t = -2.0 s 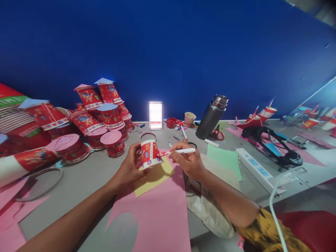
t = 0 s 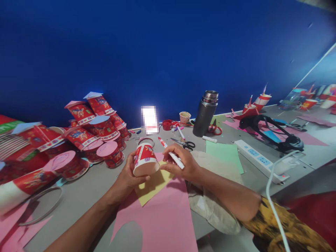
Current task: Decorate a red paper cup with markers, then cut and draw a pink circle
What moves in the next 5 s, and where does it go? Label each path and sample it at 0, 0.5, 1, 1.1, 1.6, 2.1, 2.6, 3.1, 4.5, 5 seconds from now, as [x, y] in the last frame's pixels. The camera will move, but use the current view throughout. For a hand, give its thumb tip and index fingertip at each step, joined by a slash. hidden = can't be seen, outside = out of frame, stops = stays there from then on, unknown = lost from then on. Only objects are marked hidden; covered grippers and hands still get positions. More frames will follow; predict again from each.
red patterned paper cup: [145, 160] [152, 157] [150, 163] [150, 163] [154, 166] [153, 164] [151, 162] [149, 160] [148, 162] [147, 161]
white marker with red tip: [172, 153] [168, 161] [164, 173] [165, 170] [174, 155] [176, 150] [173, 162] [176, 158] [176, 152] [177, 152]
left hand: [152, 175]/[142, 152] [154, 174]/[143, 149] [153, 176]/[146, 149] [152, 175]/[145, 151] [155, 179]/[149, 154] [155, 179]/[147, 154] [154, 177]/[145, 154] stops
right hand: [159, 166]/[163, 156] [163, 165]/[160, 165] [160, 172]/[156, 174] [160, 171]/[155, 170] [167, 157]/[163, 157] [170, 151]/[167, 154] [168, 163]/[165, 166] [170, 160]/[166, 161] [168, 154]/[166, 154] [171, 153]/[167, 153]

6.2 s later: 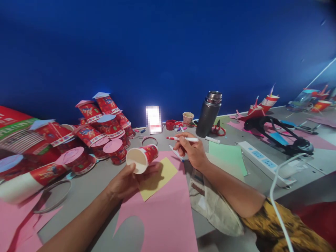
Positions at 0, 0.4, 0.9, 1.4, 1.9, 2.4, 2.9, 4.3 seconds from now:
red patterned paper cup: [142, 157] [141, 160] [153, 173] [160, 159] [157, 158] [154, 161] stops
white marker with red tip: [182, 139] [174, 149] [165, 154] [171, 147] [170, 147] [175, 146] [172, 166] [179, 156]
left hand: [134, 161]/[152, 157] [139, 158]/[152, 162] [143, 158]/[163, 180] [139, 154]/[157, 161] [160, 180]/[147, 149] [156, 177]/[147, 150] [159, 175]/[146, 154] [156, 178]/[146, 155]
right hand: [179, 136]/[175, 139] [167, 159]/[165, 151] [164, 178]/[154, 153] [167, 178]/[163, 141] [162, 173]/[163, 141] [167, 164]/[164, 144] [166, 169]/[159, 168] [173, 155]/[172, 162]

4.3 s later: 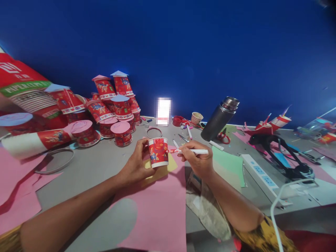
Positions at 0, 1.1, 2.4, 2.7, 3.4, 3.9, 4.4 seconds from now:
red patterned paper cup: [159, 153] [157, 149] [161, 156] [163, 160] [166, 167] [165, 163] [167, 147]
white marker with red tip: [187, 151] [189, 142] [192, 135] [184, 142] [181, 146] [182, 144] [184, 149]
left hand: [157, 167]/[152, 143] [162, 163]/[152, 142] [163, 169]/[159, 145] [163, 171]/[163, 146] [161, 179]/[165, 146] [161, 174]/[163, 143] [159, 155]/[159, 149]
right hand: [181, 149]/[179, 155] [187, 134]/[186, 143] [190, 131]/[187, 134] [177, 145]/[176, 141] [175, 152]/[176, 149] [177, 151]/[179, 146] [176, 153]/[176, 153]

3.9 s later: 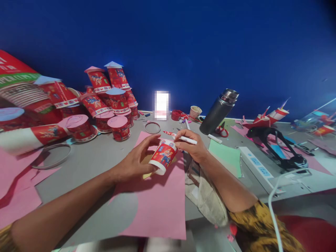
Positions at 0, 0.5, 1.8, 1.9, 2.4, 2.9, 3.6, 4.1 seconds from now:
red patterned paper cup: [163, 156] [164, 141] [159, 148] [159, 148] [162, 150] [163, 152] [167, 166] [167, 166]
white marker with red tip: [180, 137] [182, 142] [184, 143] [183, 143] [183, 139] [184, 139] [187, 137] [184, 140]
left hand: [159, 167]/[160, 137] [157, 149]/[157, 143] [161, 163]/[158, 138] [164, 162]/[158, 138] [165, 162]/[158, 138] [160, 163]/[159, 139] [164, 175]/[168, 149] [164, 177]/[169, 150]
right hand: [175, 144]/[177, 139] [174, 146]/[174, 146] [179, 142]/[173, 141] [176, 143]/[172, 142] [174, 140]/[176, 141] [177, 138]/[177, 141] [184, 133]/[183, 141] [179, 137]/[181, 144]

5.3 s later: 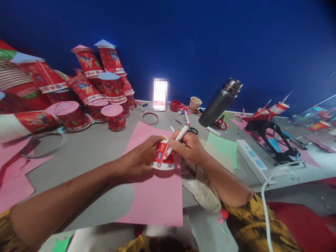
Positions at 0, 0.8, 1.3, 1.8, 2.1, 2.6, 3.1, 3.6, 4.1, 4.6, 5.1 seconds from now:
white marker with red tip: [176, 143] [177, 141] [181, 135] [180, 136] [182, 134] [187, 131] [187, 128] [188, 127] [186, 129] [179, 142] [183, 137]
left hand: [157, 168]/[167, 142] [153, 167]/[166, 141] [157, 168]/[166, 142] [156, 169]/[166, 142] [155, 167]/[166, 142] [154, 169]/[166, 142] [152, 168]/[165, 141] [154, 168]/[166, 141] [154, 169]/[165, 140] [164, 167]/[164, 141] [166, 168]/[165, 142]
right hand: [166, 140]/[172, 146] [168, 137]/[173, 144] [172, 135]/[176, 141] [174, 132]/[177, 138] [174, 132]/[178, 138] [177, 131]/[179, 136] [178, 127]/[180, 133] [180, 126]/[181, 131] [178, 127]/[181, 132] [169, 142]/[172, 147] [170, 139]/[173, 144]

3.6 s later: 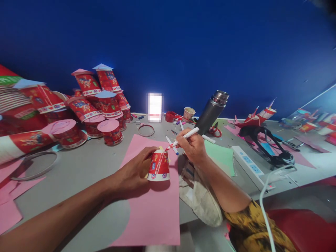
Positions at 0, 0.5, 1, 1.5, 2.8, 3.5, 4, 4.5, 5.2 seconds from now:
red patterned paper cup: [159, 166] [159, 165] [157, 165] [157, 166] [158, 165] [158, 165] [156, 159] [149, 142] [147, 141]
white marker with red tip: [182, 139] [181, 140] [174, 154] [178, 149] [179, 147] [174, 155] [183, 138] [173, 143] [173, 141]
left hand: [151, 182]/[162, 153] [151, 183]/[162, 152] [161, 180]/[161, 153] [163, 181]/[162, 154] [157, 181]/[162, 155] [160, 180]/[161, 154] [153, 173]/[156, 148] [152, 157]/[143, 132] [149, 155]/[140, 133]
right hand: [175, 138]/[176, 142] [173, 139]/[176, 144] [165, 154]/[168, 159] [165, 152]/[169, 156] [168, 149]/[171, 153] [165, 155]/[168, 159] [175, 138]/[172, 139] [166, 146]/[165, 143] [168, 144]/[166, 140]

